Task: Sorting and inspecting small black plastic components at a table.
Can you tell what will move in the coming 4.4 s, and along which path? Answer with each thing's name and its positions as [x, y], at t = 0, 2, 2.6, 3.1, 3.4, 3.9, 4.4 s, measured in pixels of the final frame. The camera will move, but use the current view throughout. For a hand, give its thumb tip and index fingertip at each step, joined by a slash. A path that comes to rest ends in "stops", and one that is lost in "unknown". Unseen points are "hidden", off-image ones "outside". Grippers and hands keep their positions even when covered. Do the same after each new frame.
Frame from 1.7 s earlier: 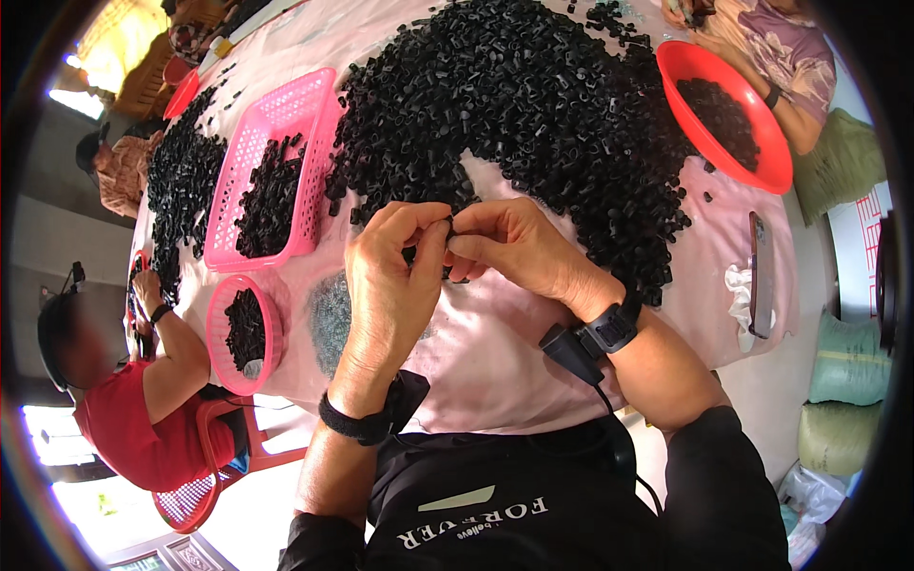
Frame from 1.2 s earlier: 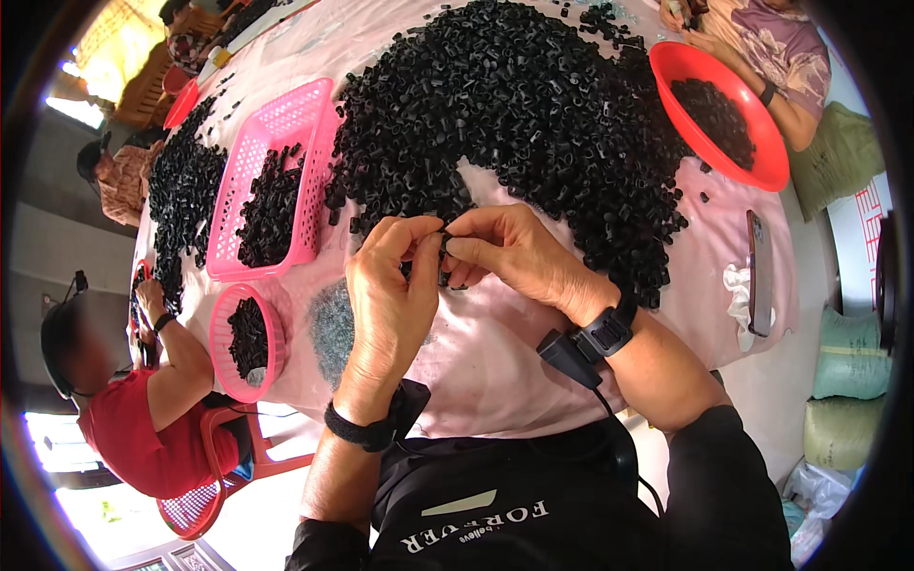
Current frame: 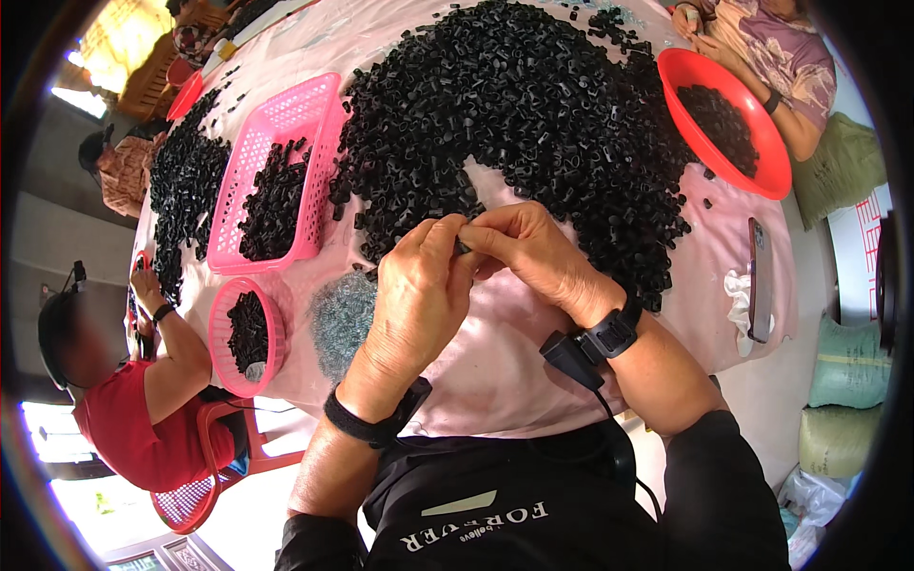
left hand: [464, 252]/[462, 218] [436, 247]/[443, 230] [453, 247]/[464, 230] [452, 258]/[458, 248] [460, 260]/[465, 248] [434, 253]/[436, 252] [451, 315]/[450, 303]
right hand: [459, 228]/[455, 251] [486, 235]/[478, 223] [502, 208]/[484, 200] [505, 205]/[485, 201] [500, 202]/[480, 174] [497, 201]/[476, 180] [497, 239]/[502, 231]

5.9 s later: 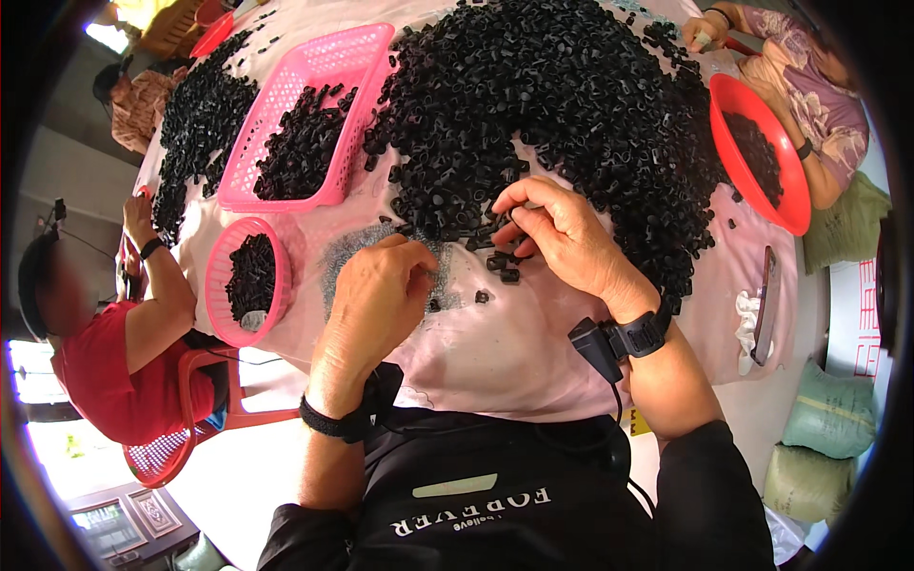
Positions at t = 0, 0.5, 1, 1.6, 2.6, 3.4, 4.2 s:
small black plastic clip piece: [508, 213] [503, 207] [487, 224] [491, 218] [492, 220] [493, 209] [497, 210]
left hand: [422, 280]/[426, 266] [442, 299]/[445, 288] [453, 292]/[455, 283] [467, 231]/[462, 231] [483, 215]/[474, 221] [475, 207]/[477, 200] [486, 200]/[481, 200]
right hand: [513, 212]/[498, 213] [505, 212]/[488, 202] [491, 229]/[475, 217] [494, 219]/[483, 211] [491, 226]/[479, 230] [495, 218]/[489, 221] [492, 221]/[489, 220]

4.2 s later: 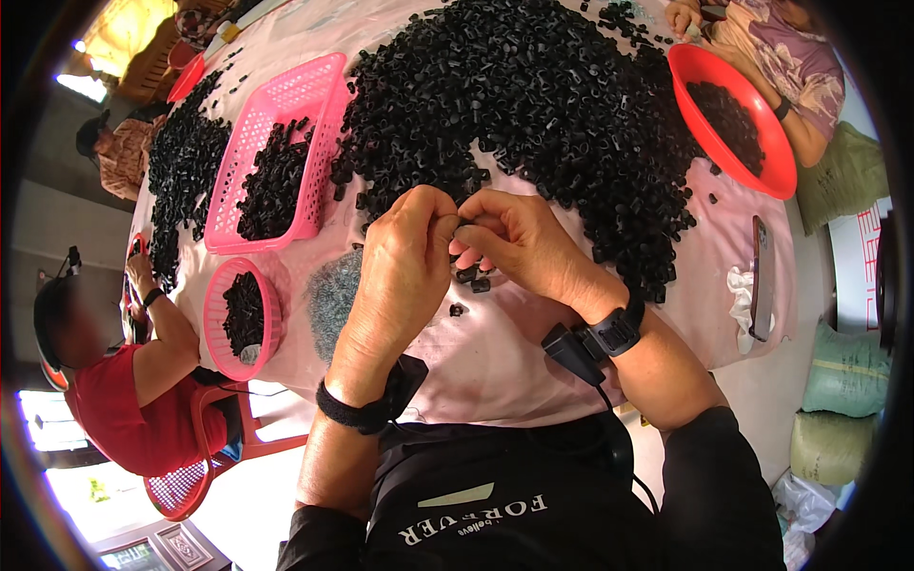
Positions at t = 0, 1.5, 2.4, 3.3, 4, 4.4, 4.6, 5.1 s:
small black plastic clip piece: [460, 223] [480, 195] [462, 219] [465, 237] [457, 230] [461, 237] [460, 232] hidden
small black plastic clip piece: [456, 310] [459, 315] [454, 262] hidden hidden hidden hidden hidden
left hand: [447, 215]/[442, 216] [451, 311]/[456, 305] [441, 274]/[452, 258] [466, 253]/[464, 207] [460, 244]/[456, 205] [458, 248]/[460, 214] [457, 243]/[460, 213] [293, 181]/[270, 159]
right hand: [457, 234]/[456, 233] [475, 205]/[469, 199] [460, 231]/[455, 224] [457, 222]/[456, 246] [457, 226]/[452, 243] [456, 227]/[457, 248] [459, 219]/[458, 247] [492, 172]/[481, 188]

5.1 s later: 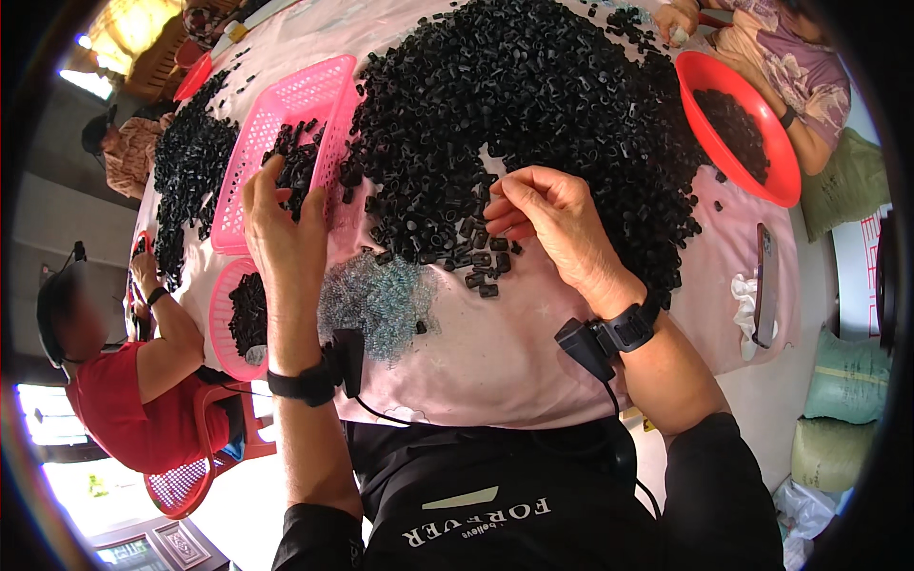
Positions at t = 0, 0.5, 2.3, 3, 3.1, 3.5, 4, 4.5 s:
small black plastic clip piece: hidden hidden [476, 226] [473, 247] [470, 246] [468, 241] [462, 249] [463, 241]
left hand: [303, 182]/[280, 160] [454, 272]/[463, 257] [430, 284]/[436, 274] [436, 293]/[438, 278] [437, 295]/[438, 283] [423, 265]/[427, 252] [445, 245]/[455, 230] [424, 283]/[436, 268]
right hand: [503, 177]/[491, 193] [509, 177]/[500, 190] [473, 236]/[471, 227] [470, 257]/[472, 246] [470, 258]/[472, 245] [469, 258]/[469, 246] [461, 265]/[458, 257] [465, 253]/[460, 241]

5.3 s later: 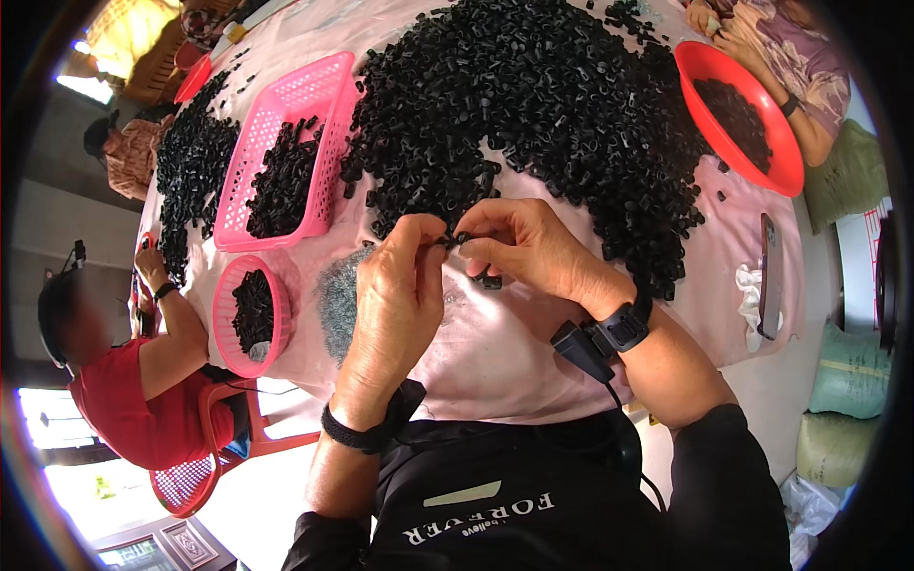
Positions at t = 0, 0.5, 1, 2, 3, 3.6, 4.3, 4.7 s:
small black plastic clip piece: [461, 238] [461, 237] [468, 233] [466, 234] [466, 222] [366, 181] hidden hidden
left hand: [435, 250]/[438, 233] [443, 232]/[448, 219] [454, 232]/[454, 203] [469, 249]/[460, 212] [463, 239]/[460, 199] [377, 185]/[369, 178] [391, 218]/[388, 200] [423, 249]/[423, 237]
right hand: [465, 251]/[461, 244] [458, 252]/[457, 246] [466, 222]/[460, 233] [464, 228]/[463, 241] [471, 220]/[461, 237] [520, 152]/[505, 170] [500, 209]/[476, 194] [494, 207]/[483, 191]

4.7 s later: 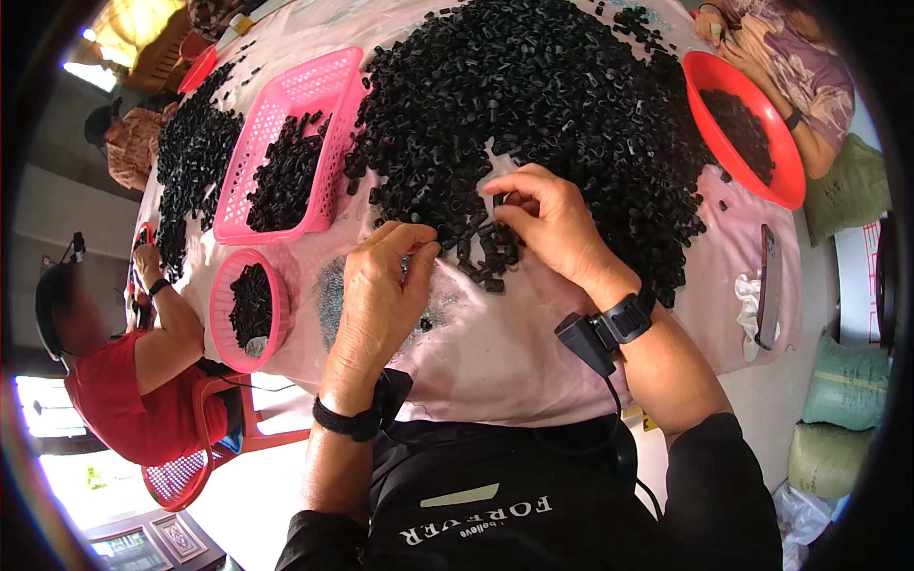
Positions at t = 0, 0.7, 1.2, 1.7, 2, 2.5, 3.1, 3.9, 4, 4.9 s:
small black plastic clip piece: [500, 201] [512, 177] [483, 207] [464, 241] [463, 248] [464, 244] [464, 241] [467, 234] [470, 233] [475, 234]
left hand: [427, 249]/[427, 236] [423, 295]/[425, 285] [432, 289]/[433, 278] [424, 260]/[435, 246] [444, 249]/[447, 238] [449, 244]/[449, 237] [446, 237]/[442, 240] [448, 236]/[444, 234] [454, 232]/[450, 233] [457, 232]/[452, 246]
right hand: [498, 209]/[488, 192] [506, 181]/[504, 177] [482, 208]/[476, 205] [466, 250]/[459, 243] [465, 259]/[456, 253] [462, 252]/[456, 249] [467, 251]/[459, 242] [473, 250]/[463, 230] stops

